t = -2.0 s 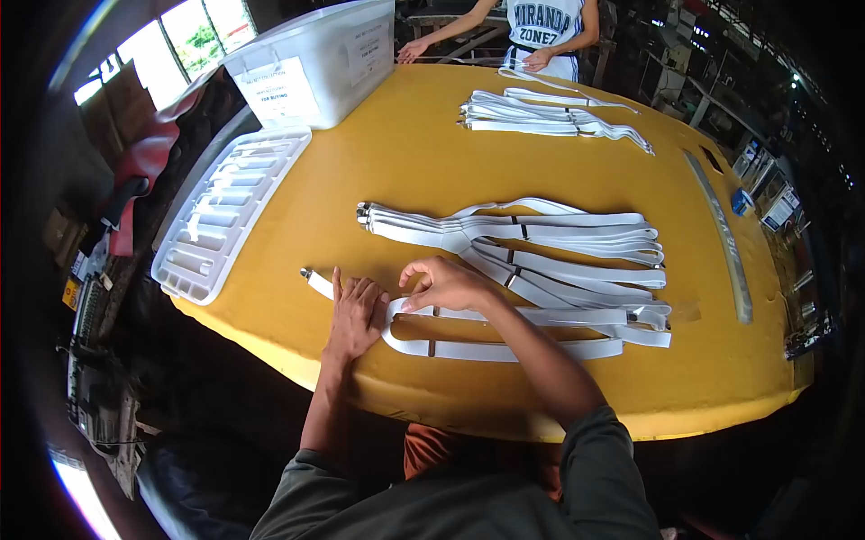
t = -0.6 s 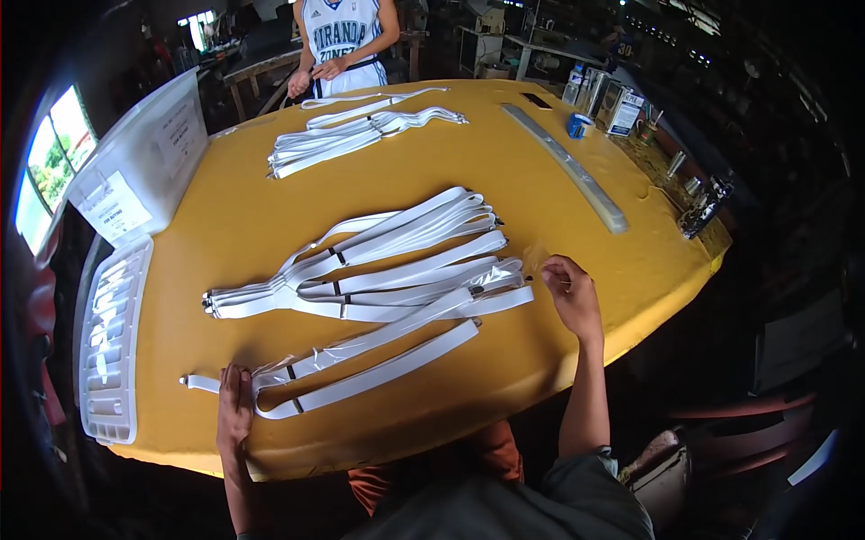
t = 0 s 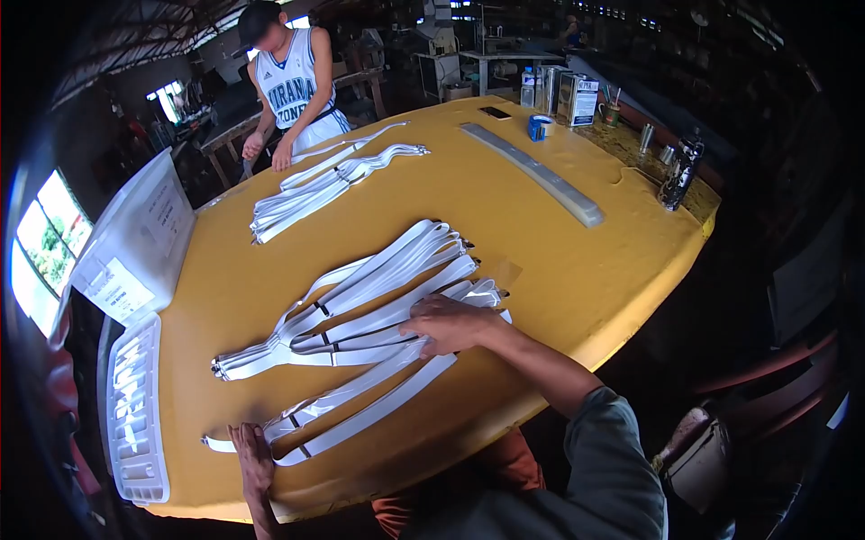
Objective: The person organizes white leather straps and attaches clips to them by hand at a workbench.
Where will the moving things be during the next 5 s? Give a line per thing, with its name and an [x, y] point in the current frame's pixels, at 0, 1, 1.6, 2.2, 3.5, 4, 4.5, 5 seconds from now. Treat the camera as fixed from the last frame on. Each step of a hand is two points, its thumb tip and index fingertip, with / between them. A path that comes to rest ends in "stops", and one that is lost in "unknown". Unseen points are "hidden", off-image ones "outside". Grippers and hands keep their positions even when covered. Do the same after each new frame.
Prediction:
white Y-shaped suspenders: [358, 423] [405, 408] [397, 411] [402, 407] [398, 411] [388, 414] [401, 420] [386, 428]
long clear plastic sleeve: [392, 363] [440, 357] [437, 360] [447, 355] [442, 359] [425, 369] stops
left hand: [257, 434]/[257, 429] [325, 405]/[323, 401] [324, 406]/[320, 401] [325, 411]/[323, 404] [316, 410]/[314, 398] [329, 415]/[315, 398] [331, 417]/[321, 412] [306, 427]/[297, 425]
right hand: [426, 356]/[406, 333] [507, 329]/[502, 305] [508, 293]/[517, 290] [527, 281]/[535, 283] [530, 280]/[535, 278] [457, 391]/[453, 376] [444, 410]/[441, 383] [444, 411]/[443, 388]

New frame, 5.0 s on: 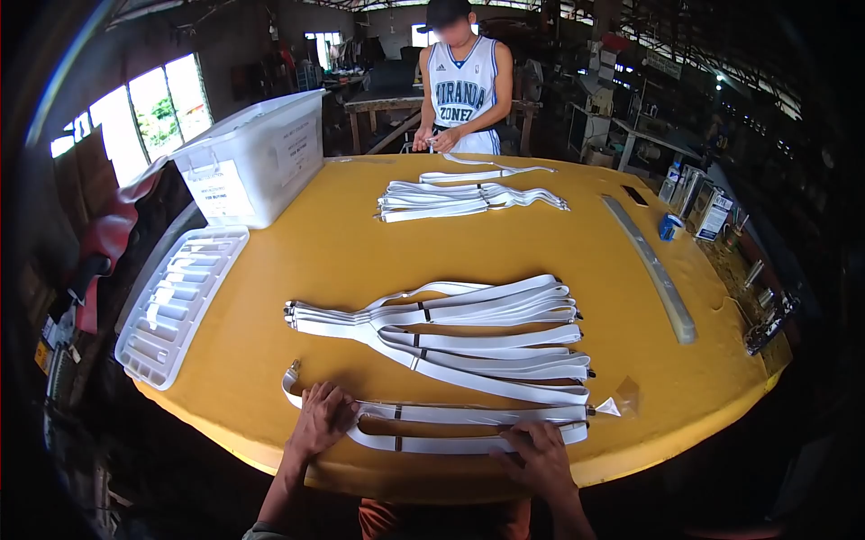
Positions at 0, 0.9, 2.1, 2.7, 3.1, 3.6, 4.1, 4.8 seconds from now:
left hand: [356, 409]/[348, 402] [292, 376]/[281, 385] [299, 386]/[290, 358] [296, 383]/[287, 360] [295, 382]/[288, 361] [306, 382]/[304, 365] [353, 391]/[354, 376] [351, 394]/[349, 392]

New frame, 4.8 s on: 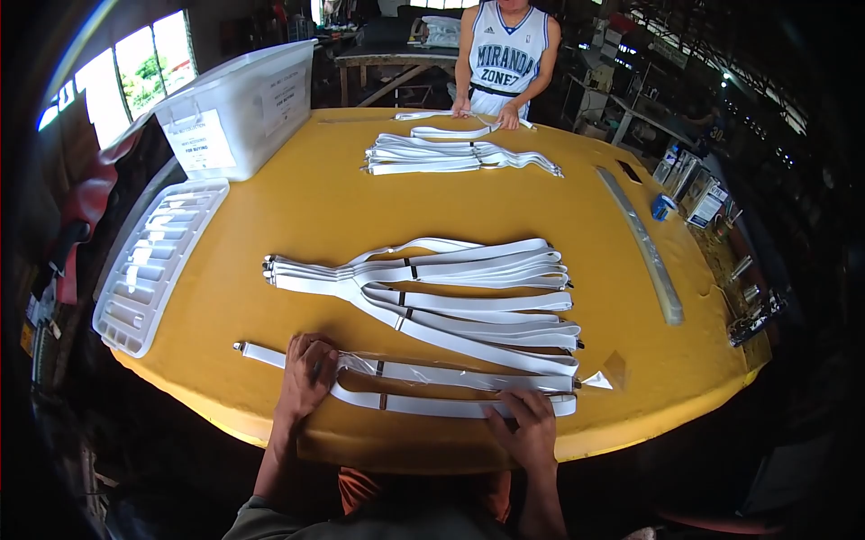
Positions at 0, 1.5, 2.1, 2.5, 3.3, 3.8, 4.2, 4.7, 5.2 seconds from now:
left hand: [333, 356]/[331, 354] [318, 377]/[314, 373] [316, 366]/[320, 363] [306, 369]/[305, 368] [329, 378]/[324, 377] stops
right hand: [492, 409]/[502, 398] [338, 393]/[323, 352] [335, 382]/[323, 339] [343, 390]/[321, 342] [339, 376]/[325, 332] [338, 376]/[325, 341] [351, 392]/[335, 357] [351, 394]/[338, 360] [339, 383]/[337, 362]

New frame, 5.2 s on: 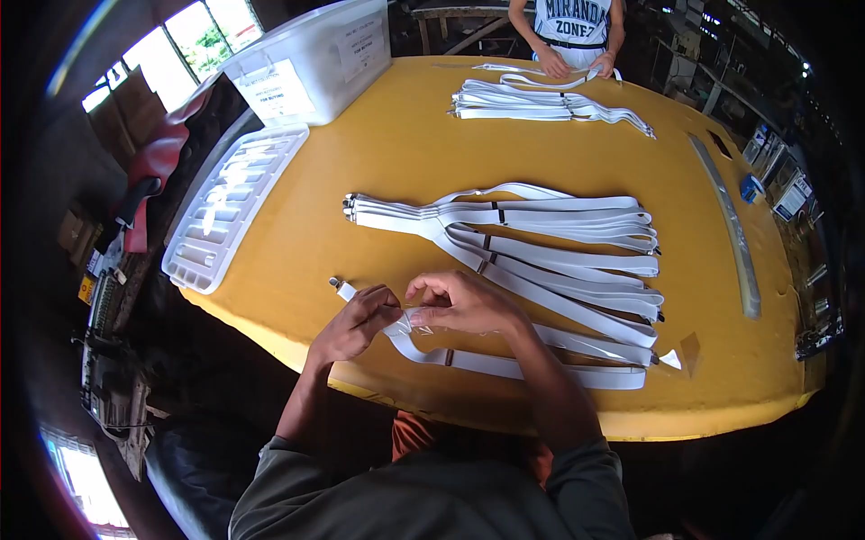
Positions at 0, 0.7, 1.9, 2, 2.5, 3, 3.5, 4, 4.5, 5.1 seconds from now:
white Y-shaped suspenders: [476, 363] [478, 362] [476, 362] [476, 362] [473, 364] [493, 366] [494, 365] [502, 367] [493, 369] [495, 371]
left hand: [397, 313]/[393, 314] [392, 310]/[387, 305] [391, 313]/[389, 308] [391, 314]/[387, 310] [386, 311]/[385, 304] [408, 313]/[412, 303] [409, 310]/[412, 300] [407, 312]/[408, 302] [408, 311]/[404, 301] [405, 311]/[400, 304]
right hand: [411, 323]/[412, 301] [408, 320]/[412, 296] [414, 317]/[422, 294] [416, 317]/[424, 292] [587, 355]/[597, 343] [644, 395]/[642, 372] [655, 388]/[662, 367] [654, 407]/[659, 379] [750, 288]/[759, 294] [761, 288]/[760, 284]

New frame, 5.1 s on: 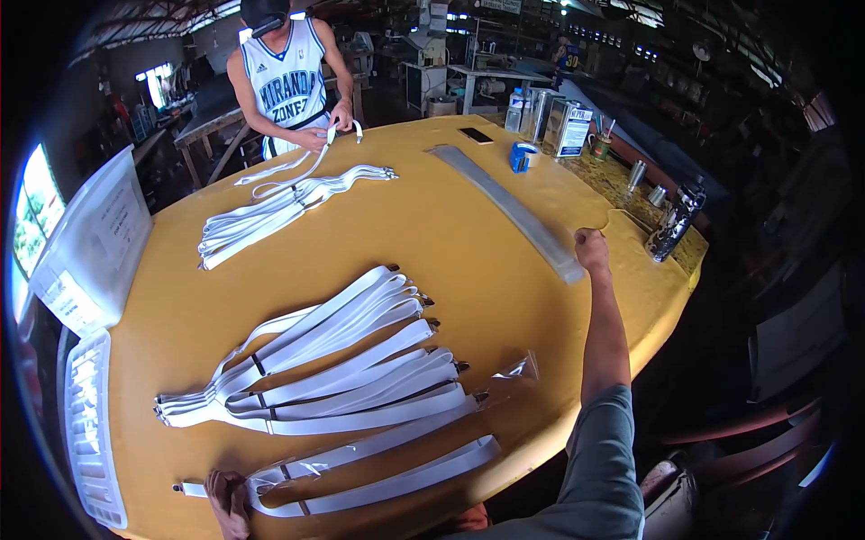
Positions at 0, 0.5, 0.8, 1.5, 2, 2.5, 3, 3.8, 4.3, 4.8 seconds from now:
long clear plastic sleeve: [508, 211] [510, 213] [513, 223] [575, 343] [593, 375] [665, 376] [583, 470] outside outside outside
left hand: [242, 491]/[237, 486] [241, 491]/[235, 486] [244, 491]/[235, 483] [241, 498]/[228, 481] [240, 502]/[226, 482] [221, 499]/[206, 486] outside outside outside outside
right hand: [576, 241]/[573, 238] [586, 230]/[590, 225] [611, 231]/[615, 224] [744, 374]/[741, 370] [773, 386]/[769, 374] unknown

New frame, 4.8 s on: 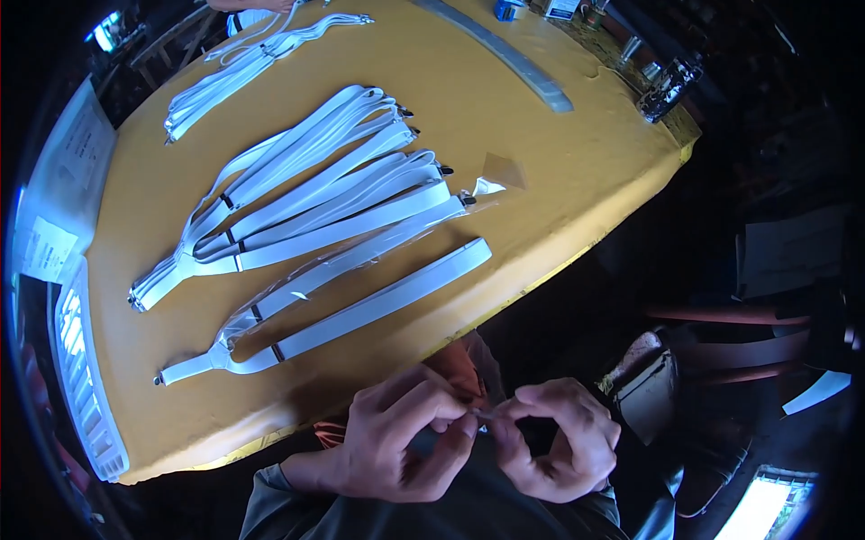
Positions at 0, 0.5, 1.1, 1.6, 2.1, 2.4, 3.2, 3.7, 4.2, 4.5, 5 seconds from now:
long clear plastic sleeve: [487, 371] [511, 365] [532, 401] [554, 417] [423, 384] [400, 382] [445, 363] [556, 235] [560, 259] [484, 279] [524, 270]
left hand: [470, 417]/[456, 416] [504, 473]/[499, 456] [513, 467]/[518, 445] [547, 471]/[548, 458] [281, 384]/[279, 372] [192, 376]/[192, 364] [167, 368]/[163, 360] [267, 310]/[271, 303] [378, 254]/[380, 255] [291, 285]/[294, 281] [233, 296]/[237, 295]
right hand: [504, 410]/[515, 373] [516, 465]/[536, 458] [535, 452]/[554, 443] [564, 469]/[590, 468] [502, 361]/[501, 341] [480, 363]/[471, 361] [542, 342]/[547, 330] [709, 194]/[709, 187] [440, 252]/[429, 190] [538, 305]/[520, 274] [680, 220]/[672, 210]

